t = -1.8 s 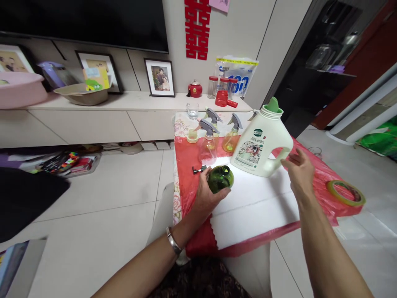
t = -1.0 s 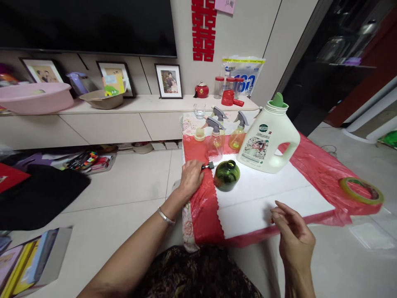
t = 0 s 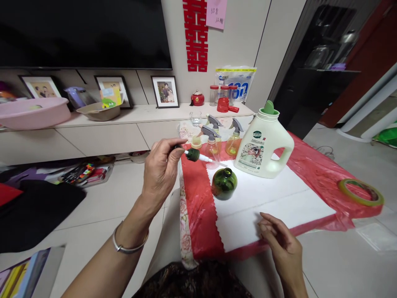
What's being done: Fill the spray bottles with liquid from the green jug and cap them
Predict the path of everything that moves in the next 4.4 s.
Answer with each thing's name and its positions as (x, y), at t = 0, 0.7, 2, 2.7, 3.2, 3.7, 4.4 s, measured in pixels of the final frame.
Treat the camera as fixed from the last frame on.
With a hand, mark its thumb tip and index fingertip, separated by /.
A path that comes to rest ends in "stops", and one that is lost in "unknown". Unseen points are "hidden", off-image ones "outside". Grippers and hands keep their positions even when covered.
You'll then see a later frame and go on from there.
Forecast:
dark pump head with tube: (190, 154) (227, 163) (228, 164) stops
left hand: (182, 147)/(186, 142) (229, 156)/(234, 151) (226, 180)/(224, 168) stops
right hand: (262, 226)/(262, 216) (261, 213)/(259, 204) (230, 172)/(227, 166) (226, 174)/(230, 169) (224, 173)/(230, 169) (223, 173)/(229, 166) (225, 174)/(226, 166)

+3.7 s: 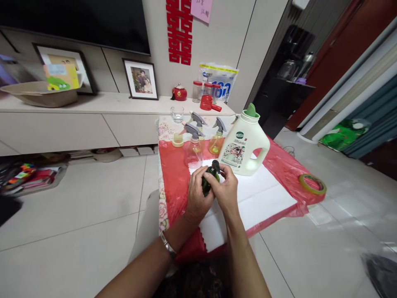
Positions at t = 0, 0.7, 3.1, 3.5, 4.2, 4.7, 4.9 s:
pale green detergent jug: (244, 145) (244, 145) (244, 145) (244, 145) (254, 152) stops
round dark green bottle: (209, 181) (209, 182) (266, 136) (272, 136) stops
dark pump head with tube: (216, 166) (214, 166) (272, 126) (276, 126) stops
right hand: (207, 173)/(213, 166) (209, 174)/(209, 167) (267, 137)/(266, 138) (264, 151)/(258, 147) (269, 147)/(267, 151) (273, 149)/(272, 150) (271, 149)/(270, 148)

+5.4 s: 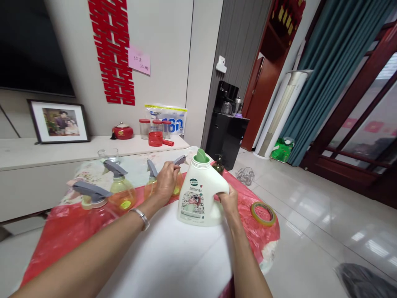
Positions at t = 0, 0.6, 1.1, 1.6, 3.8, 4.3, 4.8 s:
yellow translucent spray bottle: (176, 184) (149, 227) (145, 242) (153, 243) hidden (157, 242) (152, 239)
grey trigger spray head: (179, 162) (151, 192) (146, 212) (144, 213) (138, 223) (184, 195) (163, 206)
left hand: (178, 169)/(180, 170) (148, 211)/(151, 207) (147, 241)/(122, 225) (158, 248)/(142, 227) unknown
right hand: (216, 184)/(216, 182) (216, 192)/(218, 182) (167, 236)/(164, 226) (132, 238)/(136, 229) (127, 239)/(132, 224) (165, 207)/(173, 188) unknown

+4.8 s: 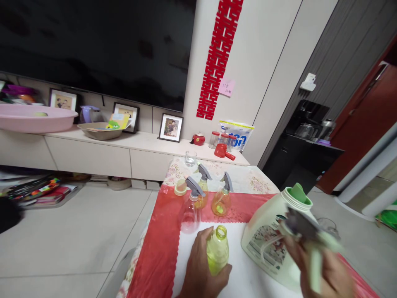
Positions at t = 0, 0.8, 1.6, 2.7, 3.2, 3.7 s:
pale green detergent jug: (282, 234) (282, 234) (282, 234) (282, 237) (308, 275) outside
yellow translucent spray bottle: (218, 251) (220, 254) (226, 262) (226, 259) (229, 256) (227, 254)
grey trigger spray head: (245, 228) (211, 224) (211, 229) stops
left hand: (219, 266)/(212, 231) (219, 272)/(215, 233) (223, 283)/(221, 239) (224, 280)/(222, 239) (233, 278)/(224, 237) (231, 273)/(222, 234)

